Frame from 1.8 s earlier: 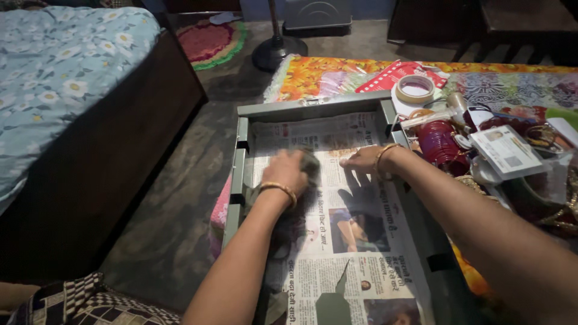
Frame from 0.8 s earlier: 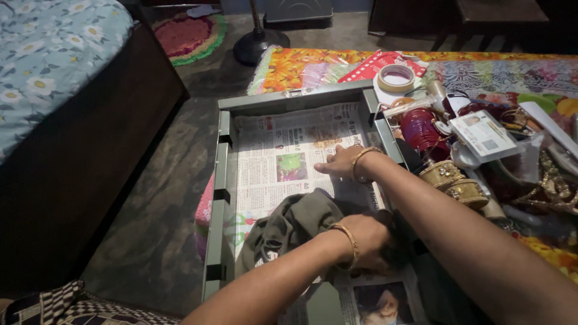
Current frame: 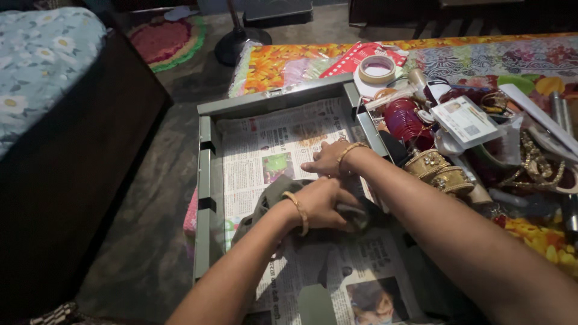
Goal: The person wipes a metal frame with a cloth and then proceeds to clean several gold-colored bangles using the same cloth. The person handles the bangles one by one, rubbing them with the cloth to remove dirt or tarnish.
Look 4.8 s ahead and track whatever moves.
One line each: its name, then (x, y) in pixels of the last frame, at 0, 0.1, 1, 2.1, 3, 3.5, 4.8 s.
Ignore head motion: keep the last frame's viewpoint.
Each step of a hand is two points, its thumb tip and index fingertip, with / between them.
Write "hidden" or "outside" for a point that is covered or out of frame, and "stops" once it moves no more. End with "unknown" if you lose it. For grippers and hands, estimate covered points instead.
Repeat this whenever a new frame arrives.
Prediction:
dark olive cloth: (289, 200) (285, 205) (299, 229) (254, 179) (252, 179) (244, 176) (272, 256)
left hand: (350, 232)/(360, 216) (355, 247)/(359, 225) (339, 292)/(358, 311) (293, 195)/(301, 179) (302, 184)/(298, 165) (285, 163)/(289, 147) (291, 286)/(285, 248)
right hand: (304, 169)/(317, 162) (303, 170)/(317, 161) (319, 205)/(316, 151) (321, 205)/(316, 152) (306, 191)/(312, 144) (304, 206)/(306, 153) (303, 212)/(302, 158)

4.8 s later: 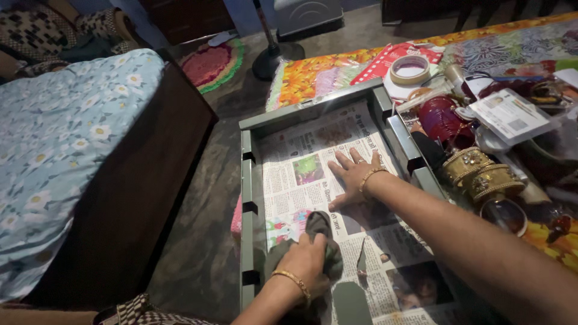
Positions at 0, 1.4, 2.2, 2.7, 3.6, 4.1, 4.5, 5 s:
dark olive cloth: (307, 253) (209, 246) outside outside hidden hidden hidden hidden
left hand: (326, 281)/(319, 246) (180, 227)/(181, 202) outside outside (261, 197)/(266, 179) (335, 165)/(337, 156) (345, 180)/(345, 172) (358, 186)/(357, 178)
right hand: (334, 213)/(331, 162) (237, 240)/(222, 215) outside outside (271, 204)/(257, 190) (342, 172)/(331, 160) (363, 172)/(355, 160) (451, 177)/(451, 171)

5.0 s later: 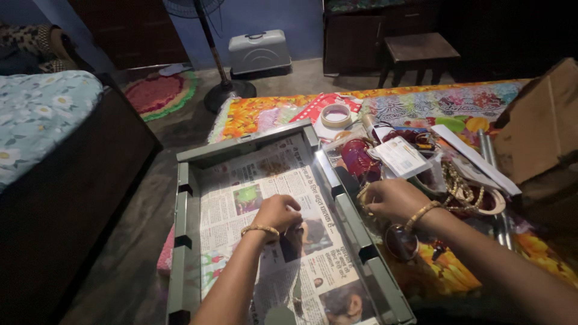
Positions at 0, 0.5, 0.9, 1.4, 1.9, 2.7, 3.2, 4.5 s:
silver metal rod: hidden hidden hidden hidden (415, 185) (453, 155) (528, 130) (418, 96)
stack of gold bangles: (372, 199) (372, 199) (387, 206) (399, 205) (393, 194) (387, 183) (388, 191) (367, 187)
left hand: (296, 215)/(296, 208) (330, 195)/(329, 189) (375, 209)/(379, 199) (407, 211)/(409, 193) (402, 187)/(404, 168) (383, 173)/(378, 149) (384, 192)/(380, 160) (325, 153)/(318, 153)
right hand: (370, 207)/(370, 202) (400, 240)/(387, 239) (396, 249)/(401, 222) (412, 216)/(420, 198) (418, 198)/(428, 184) (502, 146)/(505, 128) outside (542, 60)/(549, 48)

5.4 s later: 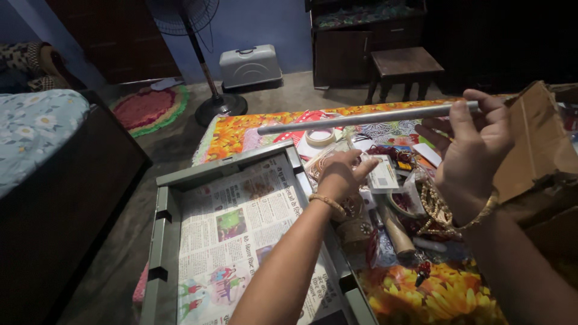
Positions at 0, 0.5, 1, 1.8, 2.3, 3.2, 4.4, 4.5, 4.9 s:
silver metal rod: (370, 117) (303, 145) (244, 183) (241, 189) (240, 189) (239, 190) (226, 191) (230, 192) (232, 191)
left hand: (375, 163)/(359, 155) (248, 174)/(238, 161) (187, 194)/(195, 197) (189, 204)/(198, 206) (190, 203)/(197, 208) (199, 200)/(204, 202) (188, 197)/(193, 202) (192, 196)/(197, 202) (198, 195)/(203, 200)
right hand: (461, 101)/(466, 92) (382, 127)/(383, 122) (304, 162)/(304, 158) (297, 179)/(303, 158) (294, 188)/(298, 155) (295, 189)/(297, 158) (297, 189)/(296, 162) stops

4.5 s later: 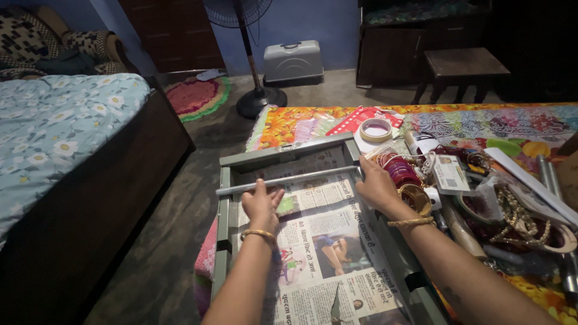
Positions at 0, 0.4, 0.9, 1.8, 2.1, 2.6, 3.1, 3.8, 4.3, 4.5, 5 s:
silver metal rod: (289, 180) (291, 179) (275, 173) (398, 150) (430, 168) (426, 183) stops
silver metal rod: (556, 217) (556, 217) (556, 217) (556, 217) (556, 217) (556, 217) (559, 219) (561, 218) (555, 181) (511, 160) (362, 180)
left hand: (257, 179)/(259, 186) (262, 179)/(265, 185) (243, 173)/(250, 176) (353, 173)/(354, 174) (408, 176)/(408, 179) (432, 191)/(431, 192) (468, 206)/(467, 206) (456, 208)/(453, 206) (440, 204)/(438, 204) (430, 199)/(430, 198) (335, 190)/(324, 160)
right hand: (360, 181)/(363, 155) (360, 181)/(364, 157) (342, 180)/(343, 157) (442, 178)/(447, 164) (471, 196)/(477, 180) (513, 202)/(505, 202) (566, 242)/(573, 223) (555, 249)/outside (555, 219)/outside (523, 206)/(542, 181) (408, 220)/(402, 201)

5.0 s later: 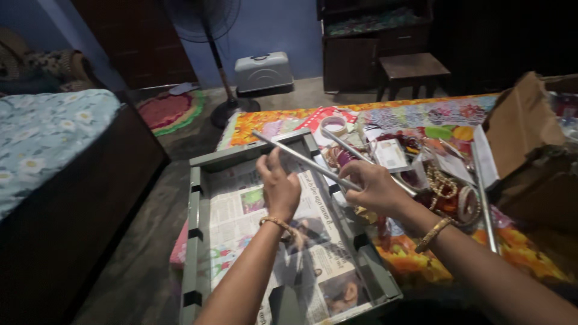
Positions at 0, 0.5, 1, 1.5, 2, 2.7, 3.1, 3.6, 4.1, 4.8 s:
silver metal rod: (312, 164) (263, 174) (257, 171) (258, 170) (257, 171) (258, 173) (260, 177) (257, 176) (256, 174) (262, 176)
left hand: (292, 176)/(280, 151) (245, 182)/(241, 173) (237, 183)/(233, 174) (236, 185)/(232, 176) (232, 185)/(231, 179) (227, 187)/(228, 180) (231, 191)/(230, 187) (229, 190)/(230, 183) (228, 189)/(229, 181) (240, 190)/(234, 177)
right hand: (350, 194)/(345, 179) (319, 181)/(304, 167) (288, 169)/(277, 162) (288, 168)/(275, 160) (290, 165)/(282, 157) (290, 165)/(284, 163) (293, 178)/(282, 167) (293, 174)/(281, 166) (294, 166)/(286, 162) (273, 181)/(277, 171)

